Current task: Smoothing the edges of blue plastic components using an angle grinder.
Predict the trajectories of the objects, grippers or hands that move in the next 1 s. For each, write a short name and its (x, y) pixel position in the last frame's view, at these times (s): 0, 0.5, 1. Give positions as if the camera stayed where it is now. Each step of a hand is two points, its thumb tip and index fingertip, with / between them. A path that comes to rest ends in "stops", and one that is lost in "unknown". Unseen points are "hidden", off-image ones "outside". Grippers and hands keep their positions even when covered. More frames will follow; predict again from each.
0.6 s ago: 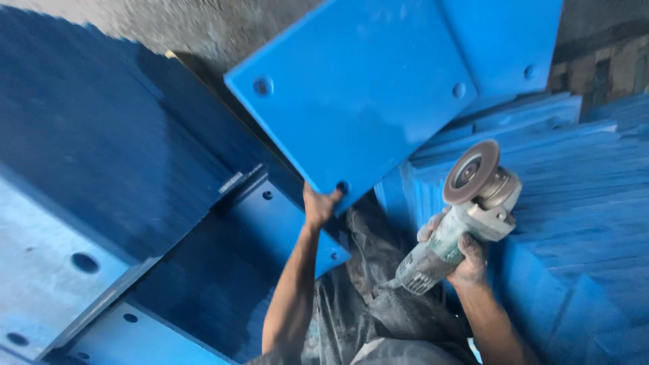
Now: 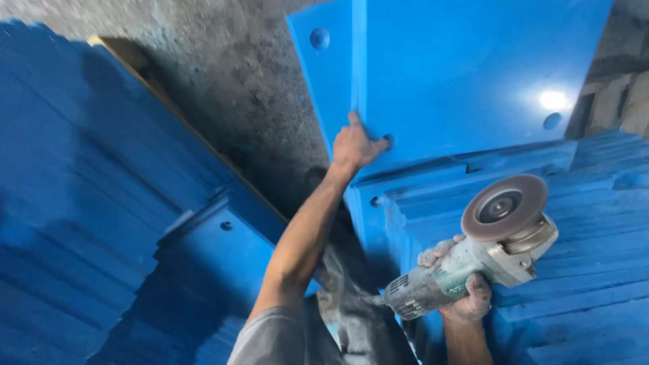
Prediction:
blue plastic plate with corner holes: (477, 66) (460, 97) (443, 129)
angle grinder: (477, 259) (477, 292) (479, 314)
right hand: (477, 280)/(459, 242) (482, 308)/(461, 278) (483, 339)/(462, 302)

